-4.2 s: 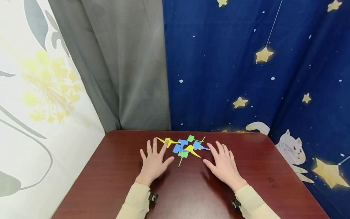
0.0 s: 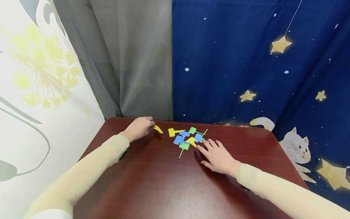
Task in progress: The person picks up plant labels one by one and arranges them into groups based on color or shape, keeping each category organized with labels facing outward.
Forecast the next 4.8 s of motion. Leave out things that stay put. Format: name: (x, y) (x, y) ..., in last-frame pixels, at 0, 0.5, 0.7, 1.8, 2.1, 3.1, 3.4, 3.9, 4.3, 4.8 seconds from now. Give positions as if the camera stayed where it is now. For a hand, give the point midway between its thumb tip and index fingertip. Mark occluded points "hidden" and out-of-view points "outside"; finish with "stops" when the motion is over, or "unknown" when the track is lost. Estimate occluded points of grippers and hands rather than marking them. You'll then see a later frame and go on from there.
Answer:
yellow T-shaped plant label: (158, 129) (148, 131) (145, 132) (133, 145) (134, 150) (131, 156) stops
left hand: (149, 128) (137, 131) (134, 133) (122, 149) (123, 153) (122, 167) (123, 167) (122, 159) (125, 163) (125, 166)
right hand: (196, 155) (191, 147) (189, 146) (182, 136) (182, 133) (182, 131) (184, 132) (182, 131) (179, 131) (177, 132)

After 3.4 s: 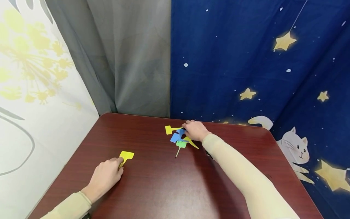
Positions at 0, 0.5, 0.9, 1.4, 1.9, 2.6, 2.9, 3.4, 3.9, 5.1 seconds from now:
yellow T-shaped plant label: (170, 130) (170, 130) (170, 130) (170, 130) (170, 128) (171, 124) (171, 125) (171, 124) (168, 124) (155, 143)
left hand: (117, 167) (116, 159) (119, 163) stops
right hand: (181, 130) (179, 129) (177, 129) (174, 130) (176, 130) (176, 127) (176, 126) (172, 125) (169, 126) (156, 144)

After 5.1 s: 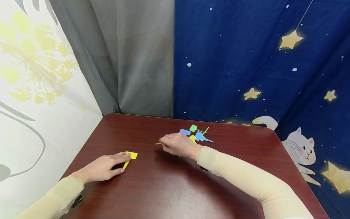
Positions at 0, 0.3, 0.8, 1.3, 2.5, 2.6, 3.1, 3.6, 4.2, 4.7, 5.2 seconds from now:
yellow T-shaped plant label: (159, 144) (155, 146) (148, 152) (145, 155) (142, 157) (141, 157) (140, 156) (143, 156) (147, 156) stops
left hand: (124, 165) (124, 164) (124, 164) (124, 164) (124, 164) (124, 164) (124, 164) (124, 164) (126, 162) (137, 165) (138, 165)
right hand: (159, 144) (155, 147) (149, 153) (143, 159) (141, 160) stops

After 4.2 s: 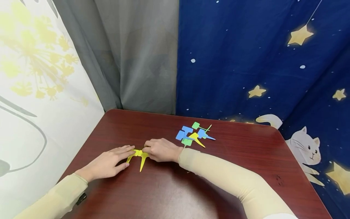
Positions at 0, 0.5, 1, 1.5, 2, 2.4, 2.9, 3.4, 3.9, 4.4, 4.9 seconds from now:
yellow T-shaped plant label: (195, 137) (195, 137) (195, 137) (195, 137) (194, 137) (195, 137) (194, 136) (195, 136) (194, 134) (186, 138) (178, 142)
left hand: (128, 159) (139, 162) (140, 162) (142, 162) stops
right hand: (143, 154) (161, 144) (183, 141) (193, 142) (196, 144) (196, 143) (196, 144) (198, 143) (197, 136) (193, 134) (181, 139)

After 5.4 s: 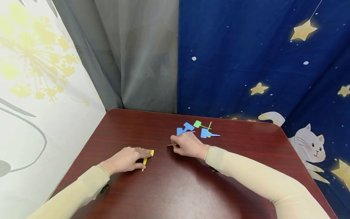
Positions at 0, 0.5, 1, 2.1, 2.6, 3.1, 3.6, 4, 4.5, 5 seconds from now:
yellow T-shaped plant label: (171, 145) (168, 149) (163, 154) (159, 156) (163, 154) stops
left hand: (145, 162) (145, 162) (145, 161) (145, 160) (146, 157) (153, 160) (156, 162) unknown
right hand: (172, 146) (164, 152) (159, 154) (157, 158) (157, 155) (168, 141) (177, 132) (179, 132) (180, 133) (182, 130)

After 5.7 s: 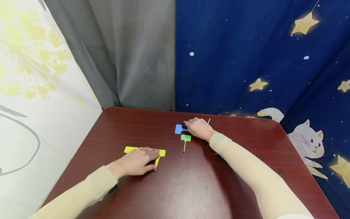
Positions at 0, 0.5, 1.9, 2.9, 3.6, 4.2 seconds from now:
blue T-shaped plant label: (185, 123) (183, 125) (173, 149) (172, 155) stops
right hand: (184, 125) (183, 127) (173, 149) (171, 157) (169, 158) (168, 154)

